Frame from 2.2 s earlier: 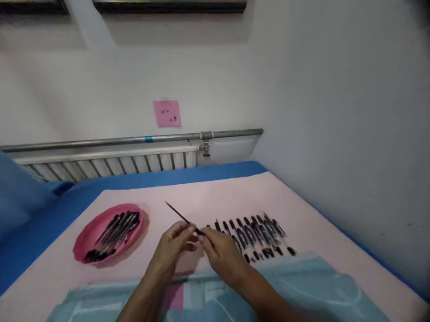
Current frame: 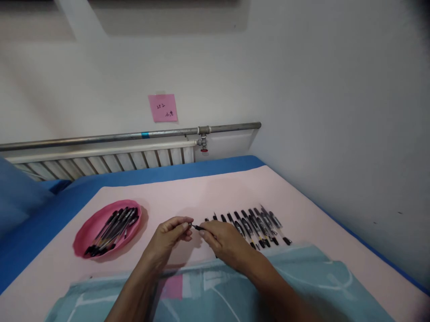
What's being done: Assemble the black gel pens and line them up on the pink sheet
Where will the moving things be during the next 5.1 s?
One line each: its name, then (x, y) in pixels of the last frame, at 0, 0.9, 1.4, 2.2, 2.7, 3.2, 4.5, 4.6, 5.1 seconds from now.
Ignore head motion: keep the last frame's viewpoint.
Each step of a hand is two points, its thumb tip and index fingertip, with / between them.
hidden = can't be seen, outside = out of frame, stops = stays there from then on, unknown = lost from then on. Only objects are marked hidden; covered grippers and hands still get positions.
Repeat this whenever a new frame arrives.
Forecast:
black gel pen barrel: (204, 231) (200, 230) (201, 230) (202, 231) (198, 231) (194, 231) (222, 207) (222, 207) (205, 220)
small silver pen tip: (190, 224) (191, 224) (192, 225) (191, 227) (188, 220) (183, 219) (212, 193) (211, 192) (193, 210)
clear and black pen cap: hidden hidden hidden hidden hidden hidden (208, 237) (209, 236) (176, 215)
left hand: (190, 223)/(193, 220) (192, 220)/(190, 224) (192, 219)/(191, 225) (191, 221)/(191, 224) (187, 218)/(189, 219) (182, 215)/(184, 216) (205, 223)/(204, 224) (210, 229)/(205, 232) (178, 215)/(177, 218)
right hand: (203, 231)/(199, 235) (199, 232)/(198, 235) (198, 231)/(196, 235) (196, 233)/(196, 236) (194, 236)/(196, 237) (195, 232)/(194, 238) (220, 208)/(221, 214) (220, 208)/(221, 214) (206, 221)/(208, 228)

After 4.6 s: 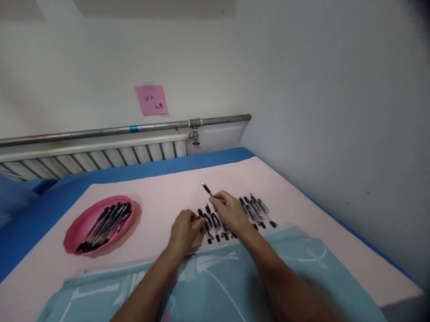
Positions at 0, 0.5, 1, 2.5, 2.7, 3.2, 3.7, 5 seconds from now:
black gel pen barrel: (214, 197) (198, 210) (191, 218) (89, 209) hidden hidden hidden hidden
small silver pen tip: (202, 183) (185, 201) (178, 212) hidden hidden hidden hidden hidden
clear and black pen cap: (202, 224) (169, 207) (169, 207) (90, 201) hidden hidden hidden hidden
black gel pen barrel: (205, 226) (205, 226) (205, 226) (205, 226) (205, 226) (205, 226) (205, 226) (209, 205)
left hand: (202, 219)/(198, 222) (171, 207)/(170, 210) (171, 206)/(171, 205) (92, 204)/(87, 198) (96, 211)/(97, 204) (149, 205)/(153, 200) (208, 228)/(205, 218) (186, 223)/(185, 227)
right hand: (212, 198)/(213, 203) (198, 211)/(201, 217) (192, 220)/(194, 226) (189, 224)/(186, 223) (191, 223)/(187, 221) (215, 210)/(213, 215) (215, 208)/(213, 212) (204, 207)/(204, 213)

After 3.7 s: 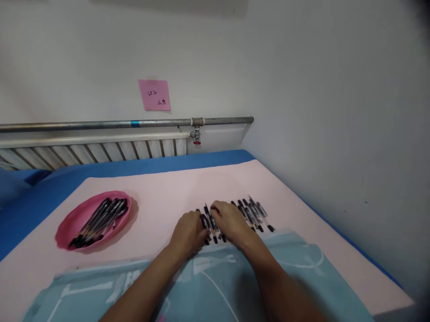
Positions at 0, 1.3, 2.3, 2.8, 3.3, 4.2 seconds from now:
black gel pen barrel: (203, 226) (208, 206) (195, 219) (211, 202) (214, 202) (197, 216)
thin black ink refill: hidden (184, 213) (164, 201) (203, 182) (207, 184) (184, 210)
left hand: (206, 228)/(203, 219) (184, 222)/(183, 226) (171, 203)/(168, 204) (185, 212)/(187, 212) (209, 237)/(212, 239) (181, 212)/(182, 208)
right hand: (214, 209)/(212, 213) (203, 207)/(203, 213) (193, 219)/(190, 226) (207, 200)/(203, 208) (211, 198)/(205, 204) (196, 215)/(195, 224)

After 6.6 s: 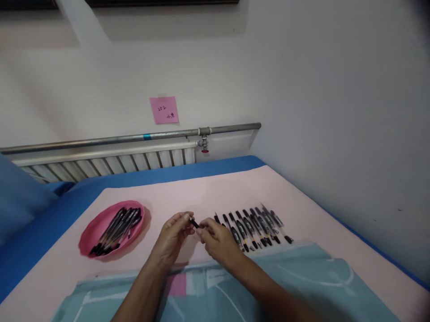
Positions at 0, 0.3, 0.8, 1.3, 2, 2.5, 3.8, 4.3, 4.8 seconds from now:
clear and black pen cap: hidden hidden hidden hidden hidden hidden (173, 210) (186, 215) (189, 218)
left hand: (191, 215)/(193, 215) (191, 215)/(190, 218) (191, 216)/(191, 218) (188, 214)/(187, 216) (185, 213)/(184, 217) (185, 213)/(185, 216) (174, 210)/(174, 210) (189, 216)/(185, 216) (194, 219)/(189, 221)

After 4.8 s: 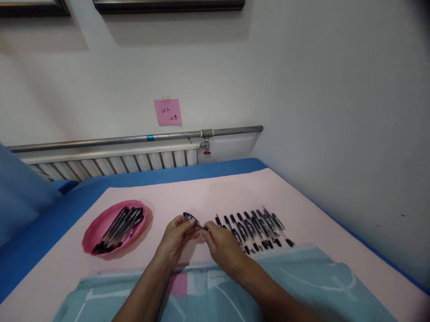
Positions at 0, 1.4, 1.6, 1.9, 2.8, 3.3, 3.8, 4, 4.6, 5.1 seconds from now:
black gel pen barrel: (204, 228) (112, 226) hidden hidden hidden hidden hidden hidden hidden hidden
black gel pen barrel: hidden hidden (223, 236) (223, 236) (202, 235) (242, 195) (246, 202) (244, 204) (228, 220) (228, 220)
thin black ink refill: hidden hidden hidden hidden hidden (224, 229) (213, 222) (212, 212) (199, 200) (200, 200)
left hand: (196, 220)/(191, 221) (118, 220)/(121, 213) (131, 212)/(133, 205) (199, 227)/(206, 222) (202, 230)/(203, 230) (218, 219)/(216, 224) (213, 226)/(211, 228) (213, 210)/(212, 216) (199, 201)/(197, 200) (203, 201)/(199, 200)
right hand: (204, 230)/(203, 235) (208, 225)/(205, 222) (224, 212)/(220, 212) (231, 213)/(225, 214) (218, 219)/(217, 224) (240, 194)/(237, 198) (246, 201)/(243, 206) (243, 204)/(239, 208) (227, 220)/(224, 225) (227, 219)/(224, 226)

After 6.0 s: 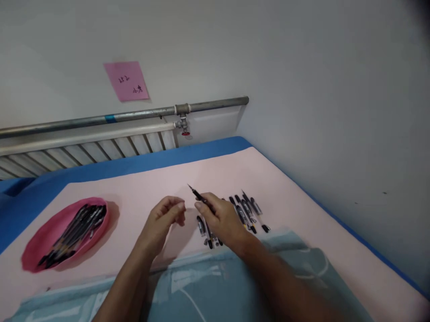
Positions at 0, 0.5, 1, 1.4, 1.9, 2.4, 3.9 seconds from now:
black gel pen barrel: (204, 202) (212, 199) (208, 203) (194, 215) stops
thin black ink refill: (190, 188) (198, 182) (193, 189) (178, 205) hidden hidden hidden
small silver pen tip: hidden hidden (193, 221) (169, 199) (176, 202) stops
left hand: (185, 206)/(187, 205) (206, 243)/(209, 243) (195, 226)/(193, 227) (169, 202)/(167, 198) (175, 204)/(174, 200) (180, 202)/(177, 202) (178, 201)/(178, 200)
right hand: (199, 203)/(195, 205) (207, 198)/(203, 202) (203, 203)/(200, 207) (189, 216)/(190, 223) (190, 216)/(191, 223) (192, 214)/(191, 217) (195, 216)/(194, 215)

